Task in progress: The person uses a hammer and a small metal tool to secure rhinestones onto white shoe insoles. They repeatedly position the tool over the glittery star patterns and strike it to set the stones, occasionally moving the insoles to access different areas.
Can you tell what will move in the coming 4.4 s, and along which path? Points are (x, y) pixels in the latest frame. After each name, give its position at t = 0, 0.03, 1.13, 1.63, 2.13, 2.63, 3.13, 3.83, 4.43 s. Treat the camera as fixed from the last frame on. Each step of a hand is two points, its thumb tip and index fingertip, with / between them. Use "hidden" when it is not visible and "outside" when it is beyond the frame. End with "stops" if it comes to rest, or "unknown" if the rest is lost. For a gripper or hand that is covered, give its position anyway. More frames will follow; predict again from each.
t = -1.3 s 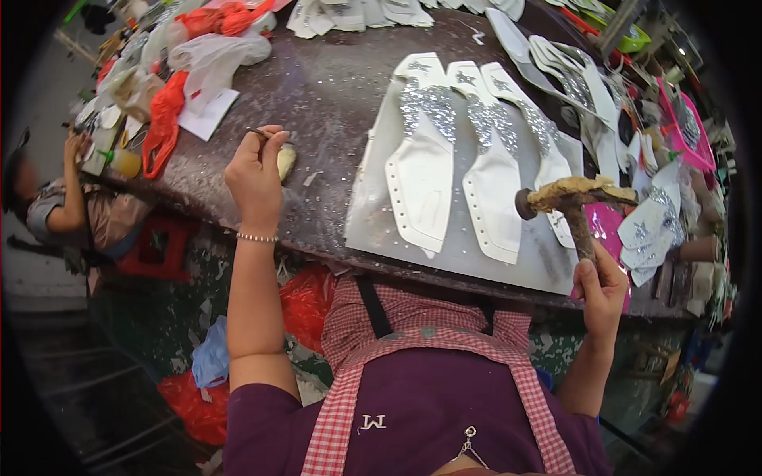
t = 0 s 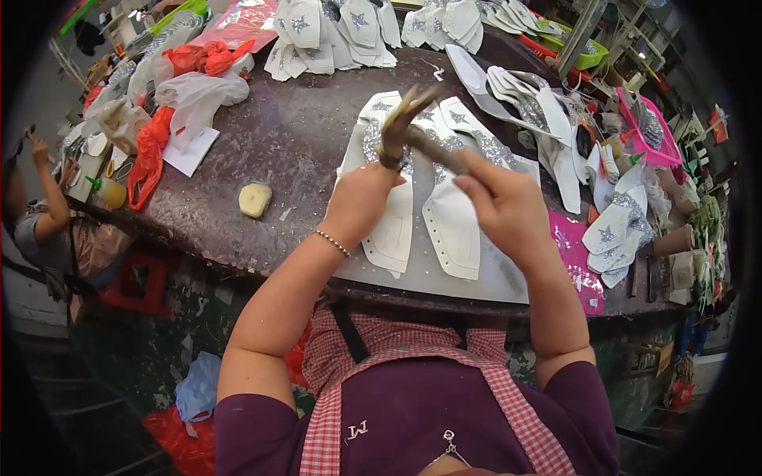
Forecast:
claw hammer with wooden handle: (419, 138) (417, 143) (488, 189) (505, 130) (481, 181) (584, 129) (513, 188) (553, 207) (550, 184)
small metal punch: (394, 170) (394, 173) (369, 177) (393, 181) (371, 186) (382, 197) (354, 180) (446, 179) (442, 181)
left hand: (400, 175)/(389, 173) (402, 176)/(390, 174) (382, 179)/(374, 185) (398, 190)/(385, 188) (380, 189)/(371, 193) (390, 207)/(383, 203) (367, 178)/(366, 185) (454, 186)/(442, 185) (449, 185)/(441, 189)
right hand: (482, 183)/(477, 152) (465, 187)/(461, 156) (503, 236)/(501, 212) (507, 187)/(503, 149) (501, 229)/(500, 207) (576, 196)/(551, 148) (530, 235)/(530, 212) (556, 250)/(553, 227) (562, 230)/(564, 206)

